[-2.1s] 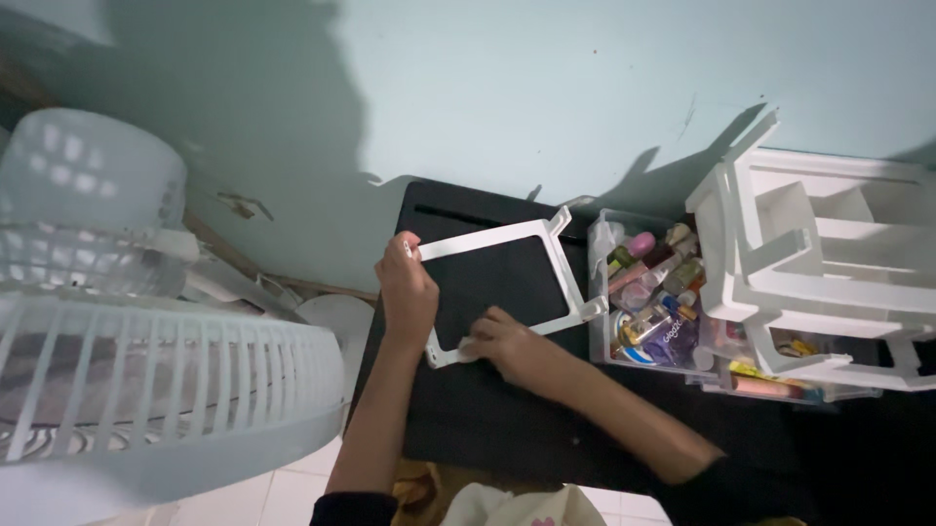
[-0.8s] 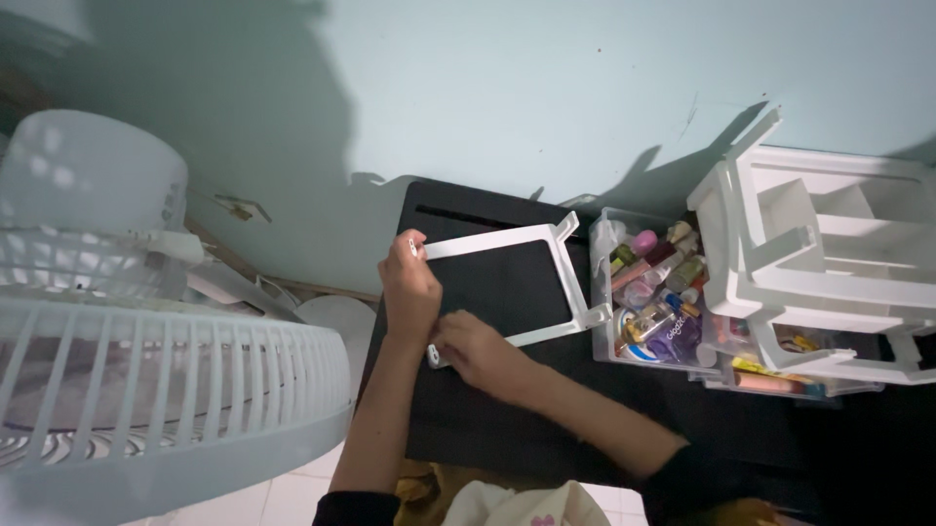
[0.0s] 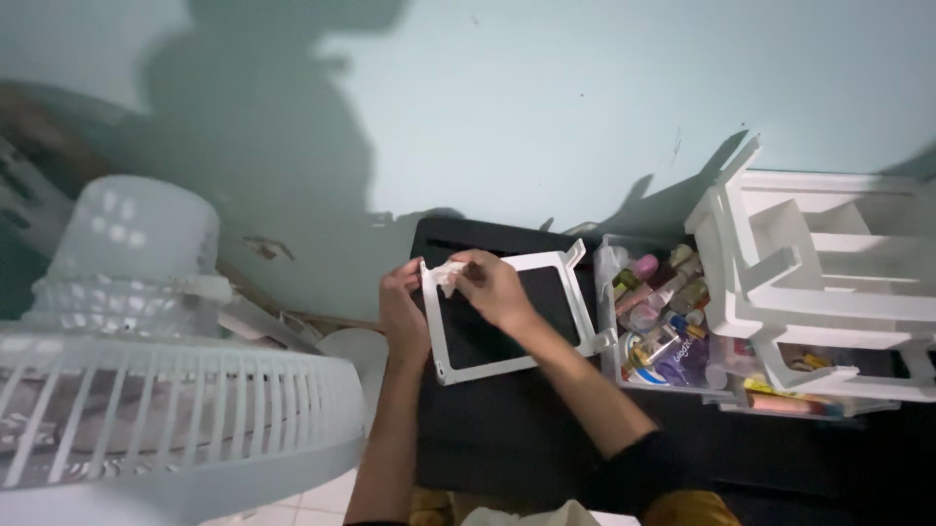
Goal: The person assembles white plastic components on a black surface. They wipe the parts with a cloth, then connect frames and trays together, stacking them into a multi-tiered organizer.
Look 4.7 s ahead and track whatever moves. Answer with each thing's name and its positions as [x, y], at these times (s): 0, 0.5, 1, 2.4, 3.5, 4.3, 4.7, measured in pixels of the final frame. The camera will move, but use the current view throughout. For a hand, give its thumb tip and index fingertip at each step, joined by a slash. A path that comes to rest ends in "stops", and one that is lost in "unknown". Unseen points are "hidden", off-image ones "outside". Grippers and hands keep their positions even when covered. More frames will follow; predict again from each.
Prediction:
white plastic frame with legs: [509, 316] [504, 321] [503, 324] [499, 326] [524, 294] [523, 293] [529, 246]
small white wiping cloth: [449, 276] hidden hidden hidden [451, 340] [600, 225] [573, 220]
left hand: [414, 278]/[417, 260] [429, 276]/[425, 264] [434, 283]/[427, 269] [428, 290]/[426, 272] [468, 324]/[434, 286] [463, 343]/[462, 296] [531, 301]/[506, 247]
right hand: [450, 276]/[453, 261] [445, 322]/[437, 320] [570, 272]/[569, 274] [571, 364]/[571, 359] [472, 330]/[444, 322] [586, 231]/[584, 212] [587, 234]/[568, 194]

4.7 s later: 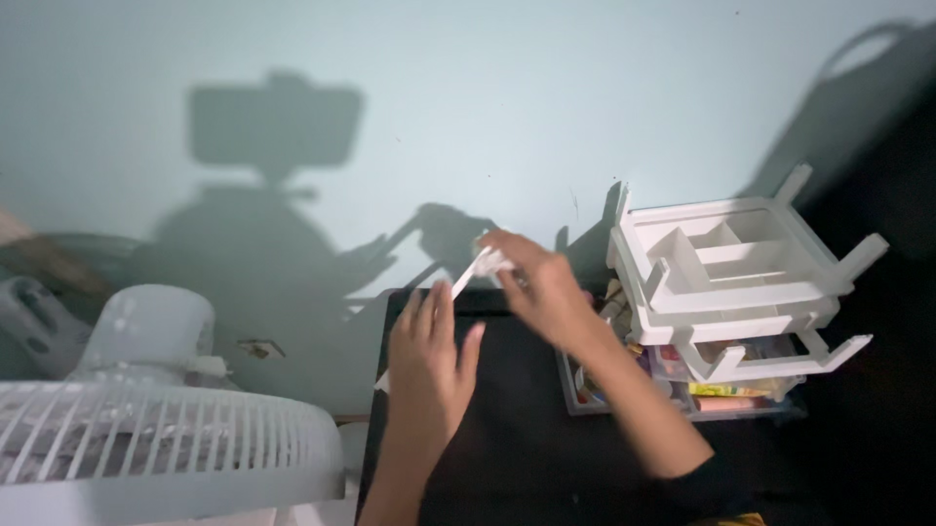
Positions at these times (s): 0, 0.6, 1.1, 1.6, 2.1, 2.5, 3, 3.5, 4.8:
white plastic frame with legs: [459, 288] [473, 325] [477, 329] [483, 314] [490, 288] [483, 311] [469, 316] [470, 303] [469, 311]
small white wiping cloth: [491, 262] [493, 267] [486, 288] [527, 269] [472, 290] [421, 339] [529, 259] [554, 234] [467, 295]
left hand: [468, 330]/[438, 291] [441, 336]/[443, 322] [436, 337]/[437, 322] [426, 337]/[432, 326] [433, 347]/[412, 311] [412, 356]/[409, 350] [412, 357]/[411, 342] [384, 351]/[369, 326] [425, 344]/[430, 336]
right hand: [505, 271]/[482, 243] [511, 269]/[482, 257] [508, 288]/[462, 265] [527, 260]/[510, 254] [464, 301]/[454, 296] [444, 341]/[412, 331] [527, 256]/[524, 261] [553, 238]/[534, 252] [482, 292]/[452, 255]

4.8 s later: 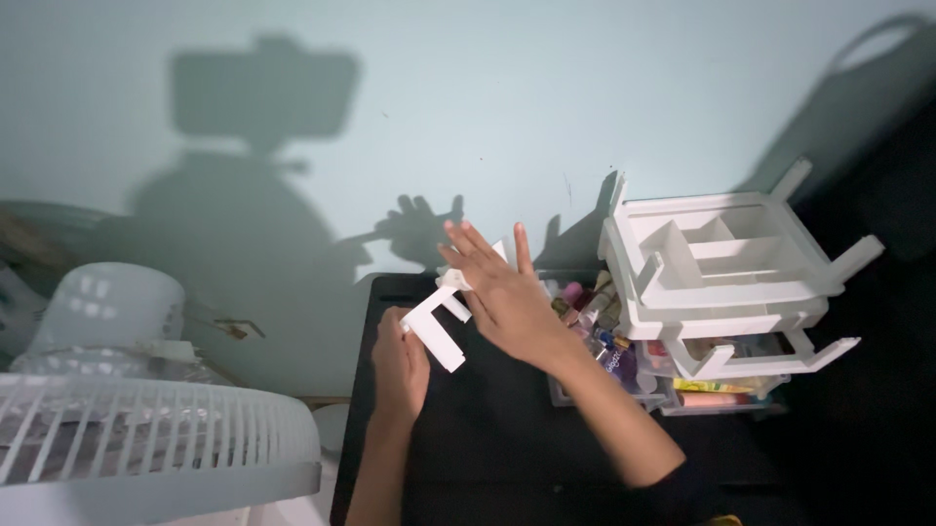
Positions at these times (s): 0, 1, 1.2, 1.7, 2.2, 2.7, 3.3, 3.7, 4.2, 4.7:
white plastic frame with legs: [456, 295] [411, 282] [433, 291] [447, 306] [454, 311] stops
small white wiping cloth: [455, 279] [580, 326] [586, 336] [586, 339] [614, 353] stops
white divided organizer tray: [712, 266] [712, 266] [712, 266] [712, 266] [712, 266] [718, 260] [669, 274] [521, 290] [458, 272] [489, 292]
white plastic frame with legs: [724, 247] [724, 247] [724, 247] [724, 247] [724, 247] [736, 242] [781, 210] [761, 250] [721, 274] [715, 266]
left hand: [409, 328]/[415, 319] [465, 326]/[472, 305] [478, 339]/[492, 317] [499, 355]/[503, 329] [536, 360]/[513, 321] [651, 276]/[615, 268] [601, 284]/[592, 284] [434, 312]/[428, 310] [373, 316]/[358, 293] [398, 358]/[419, 343]
right hand: [470, 276]/[440, 237] [571, 343]/[571, 322] [582, 349]/[584, 324] [592, 364]/[593, 343] [687, 310]/[690, 284] [714, 306]/[703, 272] [807, 268]/[778, 243] [742, 297]/[730, 254] [712, 315]/[729, 283] [542, 263]/[567, 195]

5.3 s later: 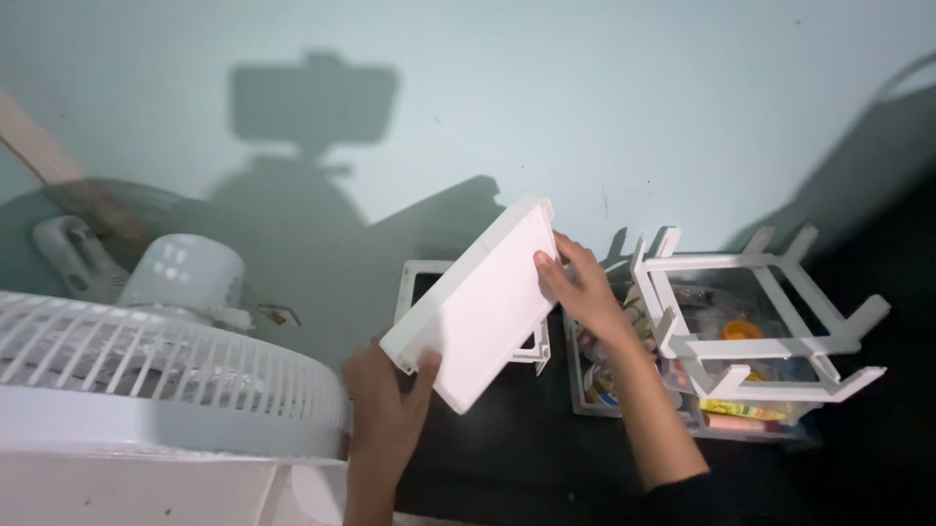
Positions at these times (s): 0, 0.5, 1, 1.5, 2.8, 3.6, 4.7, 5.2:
white plastic frame with legs: [431, 285] [477, 307] [515, 324] [675, 300] [452, 311] [440, 313] [450, 322] [436, 337]
white divided organizer tray: [477, 304] [428, 267] [436, 276] [443, 296] [474, 339] [477, 331] [474, 338] [469, 337]
left hand: [435, 359]/[399, 337] [405, 337]/[364, 328] [364, 316]/[344, 297] [358, 315]/[358, 301] [380, 330]/[393, 318] [392, 332]/[396, 317] [392, 348]/[380, 329] [446, 424]/[424, 398]
right hand: [537, 255]/[531, 235] [477, 362]/[483, 323] [533, 386]/[528, 364] [674, 380]/[672, 351] [523, 358]/[512, 334] [527, 358]/[513, 336] [534, 368]/[521, 345] [411, 390]/[443, 361]

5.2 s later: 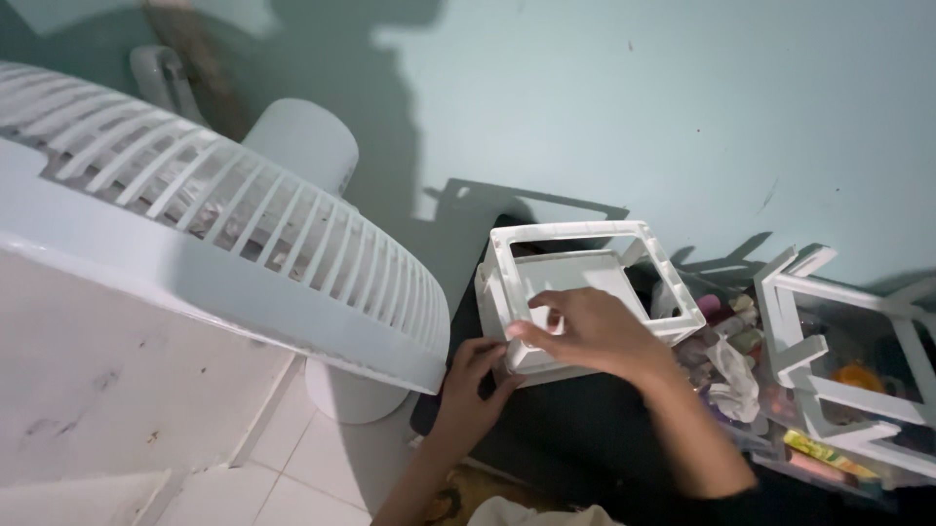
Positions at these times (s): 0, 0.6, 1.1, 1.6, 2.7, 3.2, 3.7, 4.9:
white plastic frame with legs: [589, 288] [593, 300] [581, 288] [573, 285] [599, 273] [598, 262] [608, 263] [607, 264]
white divided organizer tray: [570, 300] [568, 306] [558, 300] [550, 301] [578, 288] [579, 282] [587, 286] [596, 288]
left hand: [522, 378]/[505, 344] [514, 387]/[500, 360] [515, 390]/[502, 364] [517, 390]/[503, 365] [594, 388]/[578, 369] [590, 382]/[577, 369] [597, 384]/[581, 369] [545, 351]/[529, 310]
right hand: [513, 333]/[539, 315] [512, 343]/[527, 347] [515, 347]/[527, 352] [510, 346]/[525, 352] [543, 317]/[579, 349] [556, 294]/[579, 340] [572, 273]/[562, 302] [503, 275]/[535, 323]

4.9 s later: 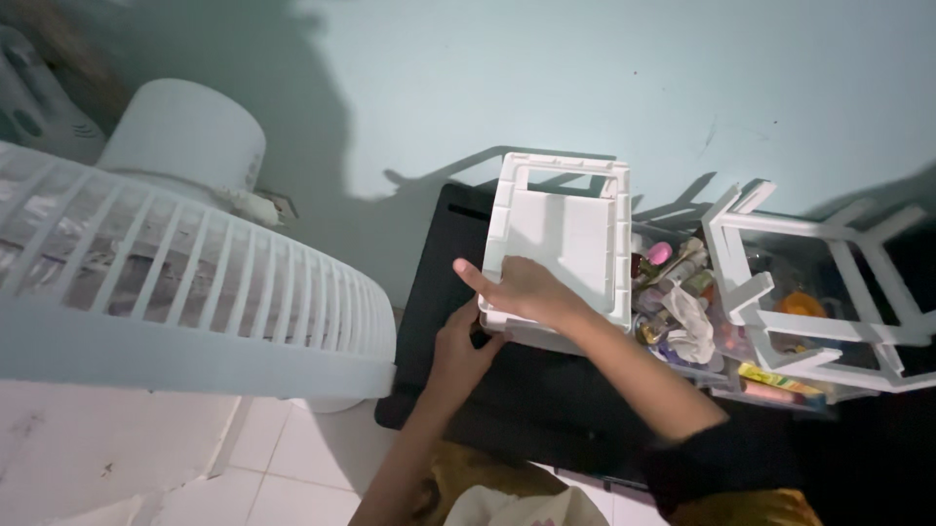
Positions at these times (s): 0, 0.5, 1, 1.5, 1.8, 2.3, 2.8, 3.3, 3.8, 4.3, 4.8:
white plastic frame with legs: [560, 241] [568, 248] [576, 246] [565, 245] [565, 246] [572, 236] [605, 246] [596, 243] [607, 245] [611, 256] [612, 253]
white divided organizer tray: [553, 263] [555, 267] [552, 265] [547, 263] [543, 262] [520, 243] [548, 242] [537, 244] [546, 238] stops
left hand: [509, 335]/[488, 294] [524, 345]/[505, 304] [523, 347]/[504, 294] [517, 347]/[499, 293] [525, 351]/[500, 292] [534, 334]/[500, 263] [539, 318]/[545, 278] [527, 316]/[504, 265] [530, 307]/[524, 259] [566, 270]/[546, 298] [560, 268]/[543, 299]
right hand: [454, 267]/[495, 309] [491, 278]/[524, 306] [507, 274]/[535, 305] [495, 290]/[536, 318] [501, 292]/[540, 320] [581, 261]/[574, 258] [579, 335]/[582, 326] [561, 334]/[564, 318] [568, 335]/[582, 330] [550, 336]/[574, 332] [545, 332]/[570, 336]

